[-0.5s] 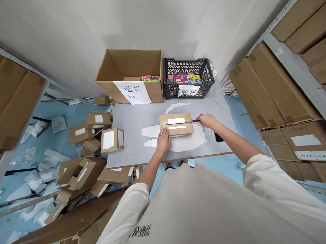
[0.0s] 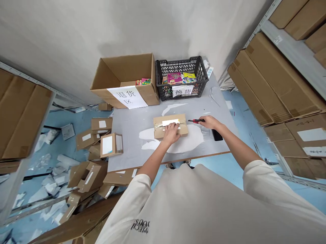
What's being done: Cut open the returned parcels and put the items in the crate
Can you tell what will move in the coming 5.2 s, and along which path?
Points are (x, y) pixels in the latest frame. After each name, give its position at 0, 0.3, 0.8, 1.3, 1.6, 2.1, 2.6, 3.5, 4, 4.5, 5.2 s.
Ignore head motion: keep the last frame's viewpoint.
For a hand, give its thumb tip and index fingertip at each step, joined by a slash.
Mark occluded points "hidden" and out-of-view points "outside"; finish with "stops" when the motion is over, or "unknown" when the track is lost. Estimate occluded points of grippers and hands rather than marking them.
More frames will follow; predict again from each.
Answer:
red and black utility knife: (197, 121) (195, 121) (191, 122) (192, 123) (192, 122) (194, 126) (194, 126) (194, 125) (189, 113) (177, 116) (188, 119)
left hand: (179, 135)/(178, 125) (179, 135)/(179, 125) (179, 136)/(179, 126) (179, 136)/(179, 127) (179, 136)/(180, 126) (179, 135)/(180, 125) (176, 124)/(178, 116) (176, 123)/(177, 116) (176, 126)/(175, 118) (164, 136)/(165, 133) (181, 127)/(173, 119)
right hand: (200, 123)/(198, 122) (197, 123)/(195, 123) (194, 123)/(192, 123) (192, 126)/(194, 127) (192, 125)/(192, 126) (193, 128)/(195, 130) (195, 127)/(192, 125) (195, 127)/(193, 123) (190, 117)/(189, 113) (179, 119)/(178, 117) (188, 122)/(190, 122)

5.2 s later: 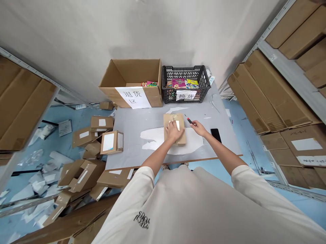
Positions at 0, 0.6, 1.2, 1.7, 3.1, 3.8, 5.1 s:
long cardboard parcel box: (174, 128) (170, 129) (167, 130) stops
red and black utility knife: (190, 121) (189, 124) (192, 127) (191, 127) (191, 130) (192, 126) (188, 131)
left hand: (182, 128)/(175, 121) (172, 141)/(179, 127) (176, 141)/(178, 131) (176, 142)/(176, 130) (175, 143)/(175, 131) (174, 131)/(173, 122) (171, 129)/(172, 121)
right hand: (190, 124)/(191, 124) (187, 124)/(188, 126) (192, 130)/(192, 130) (192, 129)/(190, 127) (189, 133)/(189, 134) (192, 128)/(192, 130) (189, 134)/(188, 131)

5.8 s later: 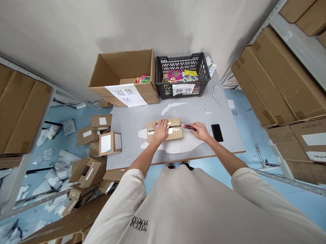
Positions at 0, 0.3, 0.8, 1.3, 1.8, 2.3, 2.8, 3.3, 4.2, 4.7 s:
long cardboard parcel box: (165, 129) (165, 130) (165, 131) (166, 131) (166, 130) (167, 134) (166, 133) (168, 132) (168, 132) (169, 134)
red and black utility knife: (189, 127) (196, 123) (201, 125) (200, 126) (199, 127) stops
left hand: (168, 126)/(169, 120) (168, 129)/(168, 121) (150, 135)/(146, 129) (154, 135)/(148, 128) (151, 135)/(153, 135) (160, 149)/(167, 138) (156, 146)/(152, 127) (157, 143)/(155, 122) stops
right hand: (192, 128)/(190, 124) (199, 126)/(198, 122) (199, 129)/(202, 125) (180, 121)/(180, 113) (174, 122)/(175, 119) (170, 129)/(174, 117) (174, 129)/(175, 118) (192, 127)/(194, 116) (164, 140)/(159, 139) (166, 138)/(160, 137)

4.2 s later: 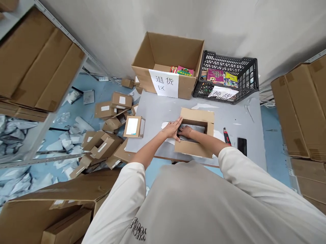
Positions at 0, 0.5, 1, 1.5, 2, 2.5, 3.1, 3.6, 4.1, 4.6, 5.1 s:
long cardboard parcel box: (195, 132) (196, 135) (196, 135) (196, 135) (194, 134) (192, 131) (189, 129) (190, 126) (197, 129) (194, 129) (187, 130)
dark-covered book: hidden hidden hidden hidden (202, 139) (233, 102) (223, 131) (224, 133) stops
white foam wrapping sleeve: (196, 129) (196, 131) (198, 131) (195, 140) (201, 141) (231, 102) (225, 128) stops
left hand: (181, 141)/(182, 118) (181, 142)/(184, 119) (181, 142)/(184, 119) (181, 142)/(185, 119) (181, 142)/(184, 118) (181, 141)/(183, 118) (179, 140)/(181, 119) (173, 128)/(164, 117) (187, 137)/(184, 125) (188, 137)/(184, 129) (175, 137)/(173, 132)
right hand: (184, 137)/(179, 135) (186, 137)/(180, 133) (185, 138)/(179, 134) (188, 137)/(182, 133) (200, 133)/(199, 134) (247, 107)/(247, 105) (229, 132)/(230, 133) (222, 131)/(219, 131) (216, 137)/(213, 131) (214, 139)/(213, 128) (202, 134)/(202, 132)

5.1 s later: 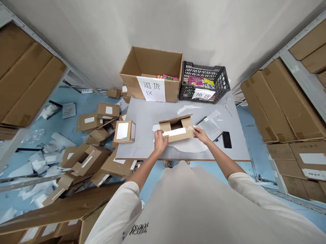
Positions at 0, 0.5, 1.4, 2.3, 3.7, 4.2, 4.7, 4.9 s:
long cardboard parcel box: (177, 129) (159, 114) (151, 114) stops
dark-covered book: (208, 129) (208, 129) (208, 128) (200, 132) (197, 131) (196, 132) (197, 131) (201, 129)
white foam wrapping sleeve: (210, 126) (210, 126) (210, 125) (201, 130) (188, 132) (187, 134) (187, 134) (179, 130)
left hand: (167, 136)/(164, 132) (159, 127)/(159, 122) (194, 134)/(196, 128) (197, 142)/(196, 136) (184, 132)/(186, 132) (186, 141)/(186, 138) (181, 139)/(183, 138) (177, 136)/(179, 135)
right hand: (191, 130)/(191, 129) (172, 115)/(172, 114) (212, 130)/(211, 127) (207, 136)/(205, 133) (199, 135)/(196, 134) (191, 141)/(196, 132) (191, 143)/(196, 131) (195, 140)/(199, 131)

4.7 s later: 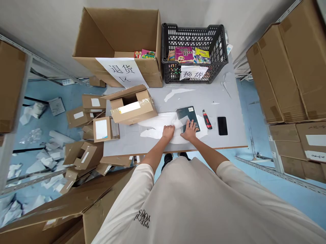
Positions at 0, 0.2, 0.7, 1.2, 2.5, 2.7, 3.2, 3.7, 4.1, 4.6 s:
dark-covered book: (188, 120) (192, 118) (192, 119) (192, 119) (192, 119) (191, 119) (194, 110) (184, 124) (173, 126) (174, 130)
white foam wrapping sleeve: (177, 125) (167, 122) (154, 104) (136, 99) (130, 96) stops
left hand: (171, 131)/(173, 129) (165, 129)/(168, 127) (152, 114)/(155, 109) (130, 108)/(134, 105) (177, 121)/(178, 117) (185, 122)/(182, 118) (183, 114)/(184, 112) (178, 134)/(180, 130) (173, 128)/(172, 126) (168, 134)/(168, 130)
right hand: (182, 134)/(188, 120) (186, 131)/(191, 119) (152, 113)/(154, 108) (137, 107)/(135, 96) (197, 118)/(197, 113) (195, 118)/(196, 112) (206, 104)/(198, 108) (190, 126)/(192, 122) (178, 124)/(177, 128) (179, 129)/(180, 129)

